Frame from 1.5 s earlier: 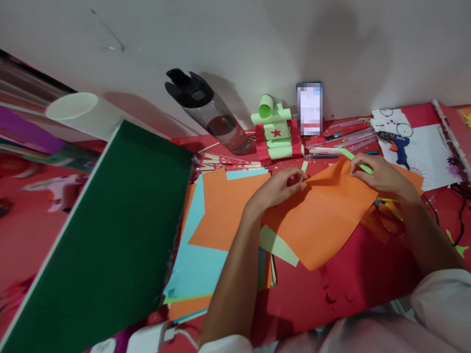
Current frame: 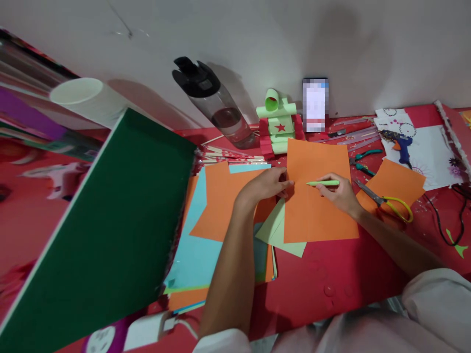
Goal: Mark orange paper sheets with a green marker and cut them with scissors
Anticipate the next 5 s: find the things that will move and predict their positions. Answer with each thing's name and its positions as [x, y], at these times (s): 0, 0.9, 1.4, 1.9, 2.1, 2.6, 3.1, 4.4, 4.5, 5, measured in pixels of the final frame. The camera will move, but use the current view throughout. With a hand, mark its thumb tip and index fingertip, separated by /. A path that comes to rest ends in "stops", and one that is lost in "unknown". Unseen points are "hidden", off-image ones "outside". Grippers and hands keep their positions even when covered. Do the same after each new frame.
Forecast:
large orange paper sheet: [320, 192] [320, 193] [320, 193] [320, 192] [320, 192] [319, 195] [320, 195] [294, 196] stops
green marker: [324, 183] [325, 183] [325, 182] [326, 181] [327, 180] [341, 170] [357, 162] [341, 152] [339, 152] [335, 151]
left hand: [295, 184]/[288, 184] [294, 185]/[289, 185] [294, 185]/[292, 184] [294, 186]/[292, 184] [294, 185]/[293, 183] [273, 174]/[269, 172] [288, 175]/[288, 168] [263, 173]/[261, 167] [262, 170]/[258, 162] [277, 168]/[277, 170]
right hand: [316, 186]/[317, 184] [317, 185]/[321, 184] [318, 184]/[321, 184] [319, 184]/[323, 183] [320, 181]/[324, 181] [335, 173]/[332, 169] [353, 172]/[346, 165] [341, 166]/[336, 164] [340, 166]/[335, 165] [333, 164]/[330, 162]

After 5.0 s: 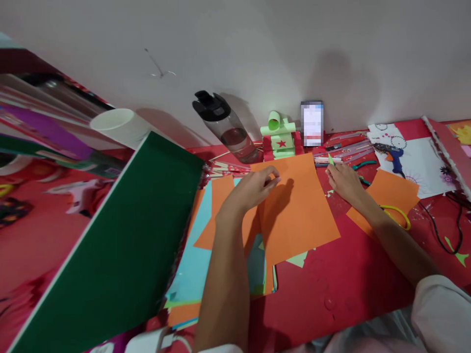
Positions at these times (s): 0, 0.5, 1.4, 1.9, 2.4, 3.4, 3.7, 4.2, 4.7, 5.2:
large orange paper sheet: [296, 207] [296, 207] [296, 207] [296, 207] [296, 207] [292, 208] [291, 208] [290, 215] [314, 160] [318, 136]
green marker: [332, 163] [323, 174] [326, 180] [322, 181] [318, 183] [323, 171] hidden hidden hidden [339, 181]
left hand: [277, 180]/[277, 182] [311, 186]/[315, 182] [308, 178]/[302, 181] [309, 180]/[304, 183] [309, 184]/[303, 185] unknown
right hand: [331, 175]/[327, 173] [319, 187]/[320, 187] [328, 184]/[319, 183] [328, 185]/[316, 184] [324, 188]/[313, 187] [337, 178]/[325, 173] [330, 177]/[320, 173] [315, 193]/[311, 185] [346, 153]/[346, 148] [358, 149]/[360, 141]

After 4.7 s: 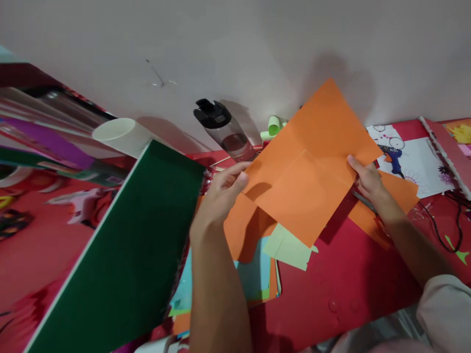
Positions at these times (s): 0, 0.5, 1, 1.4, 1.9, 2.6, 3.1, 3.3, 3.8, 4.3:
large orange paper sheet: [315, 164] [318, 139] [303, 144] [298, 143] [301, 144] [327, 157] [319, 153] [311, 151] [314, 143] [318, 152]
left hand: [252, 171]/[262, 169] [285, 178]/[283, 174] [283, 170]/[279, 172] [277, 170]/[273, 164] [288, 179]/[281, 183] [304, 180]/[301, 182] [297, 176]/[296, 179] [296, 173]/[296, 172] [296, 173]/[294, 168] [296, 180]/[292, 184]
right hand: [346, 156]/[345, 150] [358, 152]/[359, 143] [345, 157]/[343, 159] [342, 162]/[347, 175] [341, 165]/[342, 174] [320, 178]/[326, 191] [317, 192]/[316, 192] [312, 194]/[312, 191] [311, 195]/[318, 195] [302, 223]/[310, 218]

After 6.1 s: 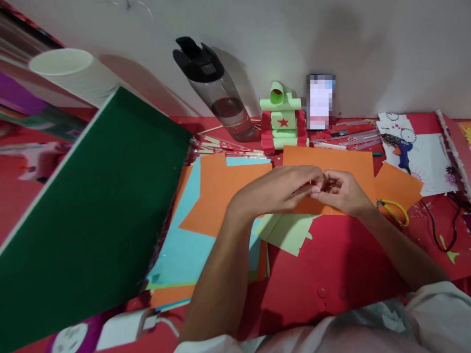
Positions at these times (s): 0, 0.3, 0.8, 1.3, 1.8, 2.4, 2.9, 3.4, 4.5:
left hand: [315, 187]/[314, 194] [315, 188]/[315, 194] [317, 187]/[315, 194] [317, 180]/[313, 186] [320, 189]/[317, 192] [310, 194]/[310, 197] [319, 192]/[314, 195] [326, 184]/[318, 187] [306, 198]/[319, 196]
right hand: [306, 197]/[321, 194] [306, 197]/[320, 193] [307, 199]/[323, 194] [308, 199]/[319, 192] [309, 197]/[321, 193] [306, 203]/[322, 196] [312, 198]/[326, 196] [315, 196]/[326, 190] [316, 203]/[329, 195]

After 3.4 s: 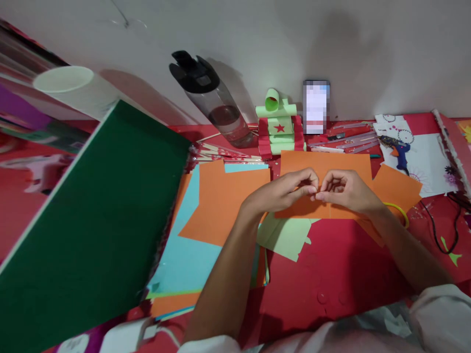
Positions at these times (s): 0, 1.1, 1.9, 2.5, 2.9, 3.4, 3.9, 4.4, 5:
left hand: [322, 189]/[314, 192] [303, 203]/[316, 201] [320, 195]/[319, 198] [326, 195]/[322, 198] [325, 193]/[318, 198] [314, 199]/[318, 202] [318, 194]/[313, 200] [269, 167]/[269, 167] [262, 167]/[265, 168]
right hand: [311, 201]/[323, 195] [312, 209]/[326, 199] [320, 204]/[332, 194] [318, 201]/[328, 198] [317, 201]/[327, 197] [316, 203]/[331, 199] [321, 206]/[331, 196] [324, 199]/[336, 193] [340, 178]/[348, 185]

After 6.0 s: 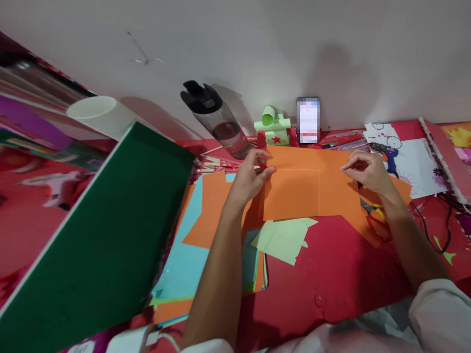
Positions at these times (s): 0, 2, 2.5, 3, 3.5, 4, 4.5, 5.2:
large orange paper sheet: [313, 182] [337, 137] [316, 154] [289, 151] [287, 150] [269, 124] [274, 138] [327, 128]
scissors with yellow and red handles: [375, 212] [375, 212] [375, 212] [375, 212] [372, 217] [355, 190] [327, 179] [353, 159]
left hand: [274, 167]/[269, 159] [255, 158]/[245, 161] [270, 163]/[283, 167] [266, 170]/[264, 168] [266, 169]/[264, 161] [253, 160]/[254, 154] [257, 164]/[256, 157] [307, 193]/[302, 142]
right hand: [341, 169]/[344, 172] [374, 145]/[374, 142] [356, 154]/[356, 151] [367, 191]/[366, 184] [384, 225]/[374, 214] [346, 187]/[346, 169] [323, 162]/[332, 164] [333, 155]/[347, 147]

